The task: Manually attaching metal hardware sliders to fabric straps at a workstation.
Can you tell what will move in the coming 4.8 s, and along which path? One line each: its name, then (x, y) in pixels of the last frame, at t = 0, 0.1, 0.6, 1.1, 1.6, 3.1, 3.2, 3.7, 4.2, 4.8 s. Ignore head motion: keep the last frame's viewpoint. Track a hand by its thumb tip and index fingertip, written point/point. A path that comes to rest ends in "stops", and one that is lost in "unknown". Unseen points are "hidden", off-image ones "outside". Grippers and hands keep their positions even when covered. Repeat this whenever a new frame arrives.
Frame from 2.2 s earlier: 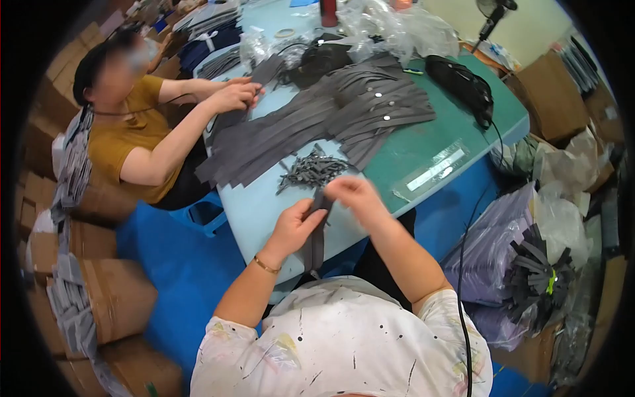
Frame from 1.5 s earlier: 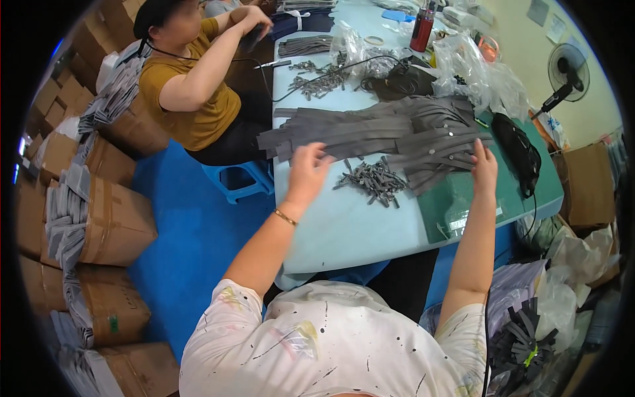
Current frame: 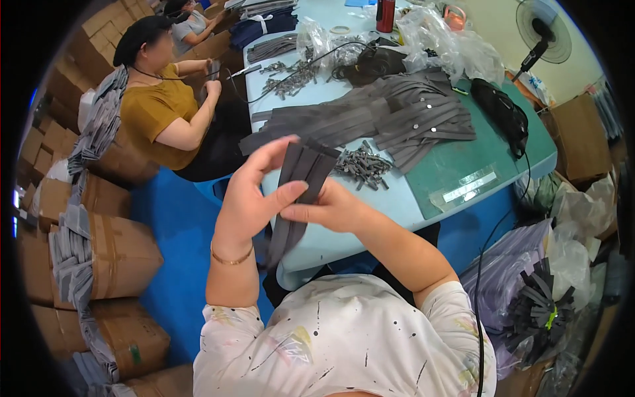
gray zipper strap: (303, 203) (302, 228) (325, 228) (328, 242) (336, 233) (348, 225) (347, 225) (350, 227) stops
gray zipper strap: (287, 203) (289, 231) (316, 229) (319, 244) (327, 234) (331, 233) stops
metal slider with gray pull tab: hidden hidden hidden hidden (375, 183) (353, 187) (352, 188) (349, 183) (354, 190) (355, 190)
left hand: (303, 179)/(285, 138) (308, 175)/(310, 166) (324, 175)/(324, 174) (342, 212)/(344, 202) (347, 178)/(347, 176) (351, 191)/(349, 179) (350, 191)/(349, 178) (342, 184)/(342, 175) (349, 194)/(350, 185) (350, 195)/(346, 192)
right hand: (288, 208)/(282, 201) (293, 224)/(287, 218) (334, 185)/(339, 174) (350, 209)/(348, 206) (377, 186)/(377, 178) (362, 189)/(361, 182) (360, 192)/(360, 185) (354, 190)/(354, 181) (355, 196)/(361, 190) (361, 197)/(356, 187)

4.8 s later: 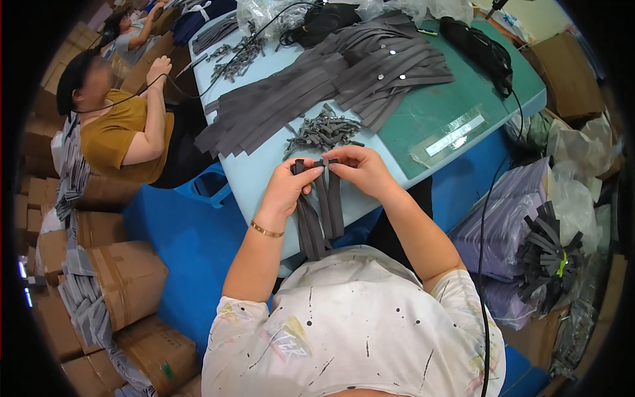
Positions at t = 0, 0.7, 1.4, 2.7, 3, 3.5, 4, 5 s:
gray zipper strap: (331, 203) (332, 202) (331, 206) (334, 208) (335, 205) (334, 210) (393, 101) (391, 99)
gray zipper strap: (309, 218) (312, 222) (313, 227) (314, 228) (313, 226) (313, 228) (318, 212) (323, 231)
metal slider with gray pull tab: (324, 162) (327, 160) (328, 163) (335, 168) (336, 162) (331, 170) (349, 146) (386, 99)
left hand: (319, 169)/(315, 165) (328, 169)/(329, 174) (333, 172)/(335, 177) (335, 177)/(337, 177) (336, 178)/(336, 179) (336, 180)/(335, 173) (330, 170)/(321, 149) (340, 194)/(340, 188)
right hand: (333, 168)/(325, 158) (335, 166)/(329, 154) (336, 166)/(332, 159) (338, 173)/(338, 169) (340, 166)/(340, 163) (339, 168)/(338, 166) (408, 64)/(412, 59) (346, 176)/(341, 180)

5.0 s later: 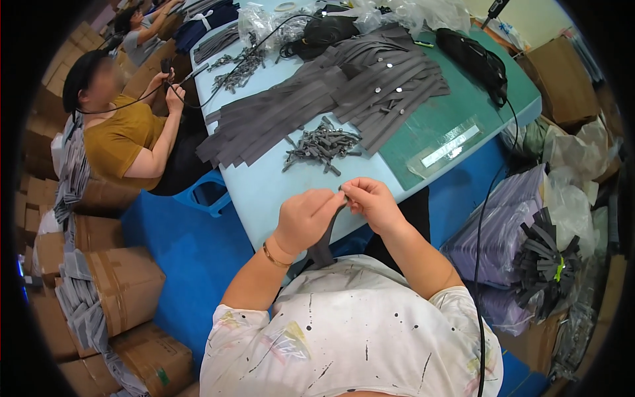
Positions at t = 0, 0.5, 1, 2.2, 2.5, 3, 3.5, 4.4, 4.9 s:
gray zipper strap: (321, 241) (311, 211) (317, 219) (324, 220) (324, 224) (323, 225) (323, 216) (318, 216) (322, 220)
metal slider with gray pull tab: hidden (343, 152) (332, 164) (330, 169) (340, 176) (341, 180) (332, 163) (317, 162) (324, 168)
left hand: (338, 205)/(338, 199) (304, 155)/(305, 151) (324, 175)/(326, 170) (326, 171)/(323, 168) (332, 181)/(332, 177) (334, 186)/(336, 181) (322, 169)/(325, 155) (310, 166)/(315, 154) (316, 172)/(323, 161)
right hand: (344, 187)/(340, 191) (347, 156)/(348, 148) (340, 164)/(332, 160) (335, 176)/(335, 169) (346, 172)/(340, 167) (347, 176)/(340, 175) (338, 172)/(336, 152) (327, 168)/(326, 163) (330, 175)/(329, 172)

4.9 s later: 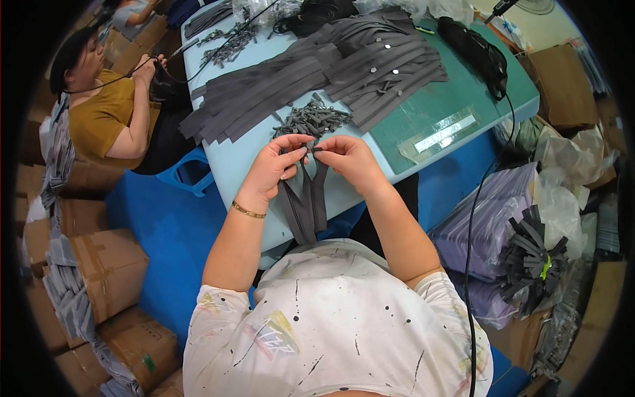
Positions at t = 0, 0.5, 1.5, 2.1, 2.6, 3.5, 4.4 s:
metal slider with gray pull tab: (312, 147) (314, 152) (318, 147) (321, 151) (320, 154) (320, 155) (327, 159)
left hand: (303, 151)/(310, 140) (307, 156)/(314, 146) (313, 153)/(314, 154) (320, 159)/(323, 164) (321, 162)/(326, 167) (326, 163)/(330, 167) (325, 172)/(326, 172)
right hand: (317, 154)/(317, 151) (322, 158)/(323, 157) (325, 154)/(318, 140) (329, 158)/(322, 145) (326, 156)/(323, 151) (325, 157)/(324, 154) (335, 165)/(334, 158)

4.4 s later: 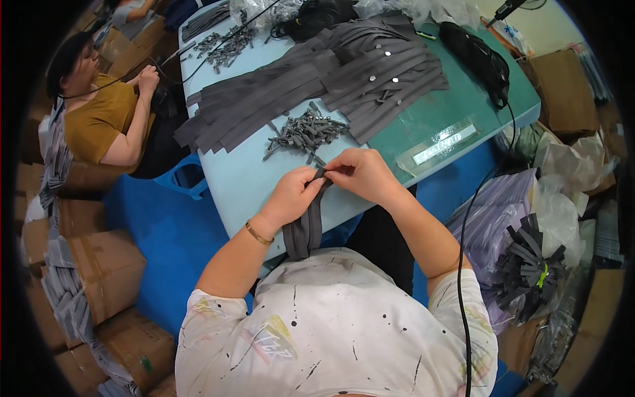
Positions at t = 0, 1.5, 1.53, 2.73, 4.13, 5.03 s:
metal slider with gray pull tab: (323, 171) (329, 173) (329, 173) (325, 172) (325, 167) (330, 156)
left hand: (321, 183)/(323, 183) (322, 189)/(323, 187) (322, 188)/(323, 187) (326, 182)/(324, 175) (316, 174)/(320, 167) (313, 173)/(314, 172)
right hand: (331, 176)/(331, 170) (336, 179)/(334, 172) (336, 180)/(334, 173) (332, 168)/(331, 153) (328, 172)/(324, 161) (336, 161)/(332, 153)

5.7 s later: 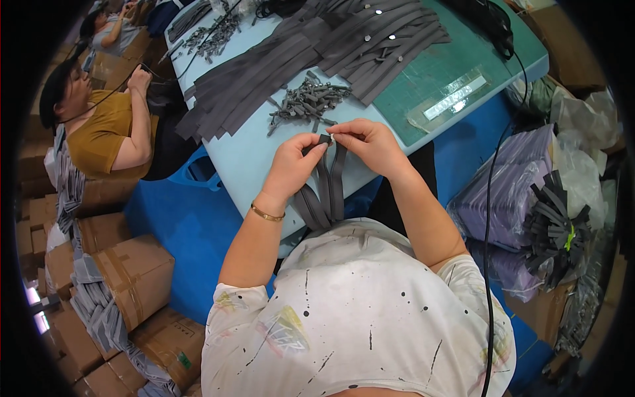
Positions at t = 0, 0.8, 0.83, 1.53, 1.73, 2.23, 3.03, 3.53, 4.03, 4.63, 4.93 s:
metal slider with gray pull tab: (331, 136) (332, 136) (332, 135) (331, 136) (332, 134) (336, 136) (338, 139) (338, 138) (338, 139) (343, 145) (343, 144)
left hand: (323, 147)/(327, 144) (332, 151)/(334, 153) (332, 150)/(334, 153) (328, 137)/(330, 129) (333, 151)/(335, 150) (332, 145)/(337, 150) (338, 150)/(341, 155) (338, 149)/(338, 152) (340, 150)/(342, 152) stops
right hand: (337, 137)/(330, 131) (338, 141)/(334, 128) (338, 141)/(335, 128) (338, 141)/(338, 129) (340, 140)/(332, 124) (340, 140)/(333, 127) (344, 142)/(339, 134) (345, 141)/(343, 136) (346, 141)/(343, 136) (350, 147)/(348, 143) (349, 146)/(347, 143)

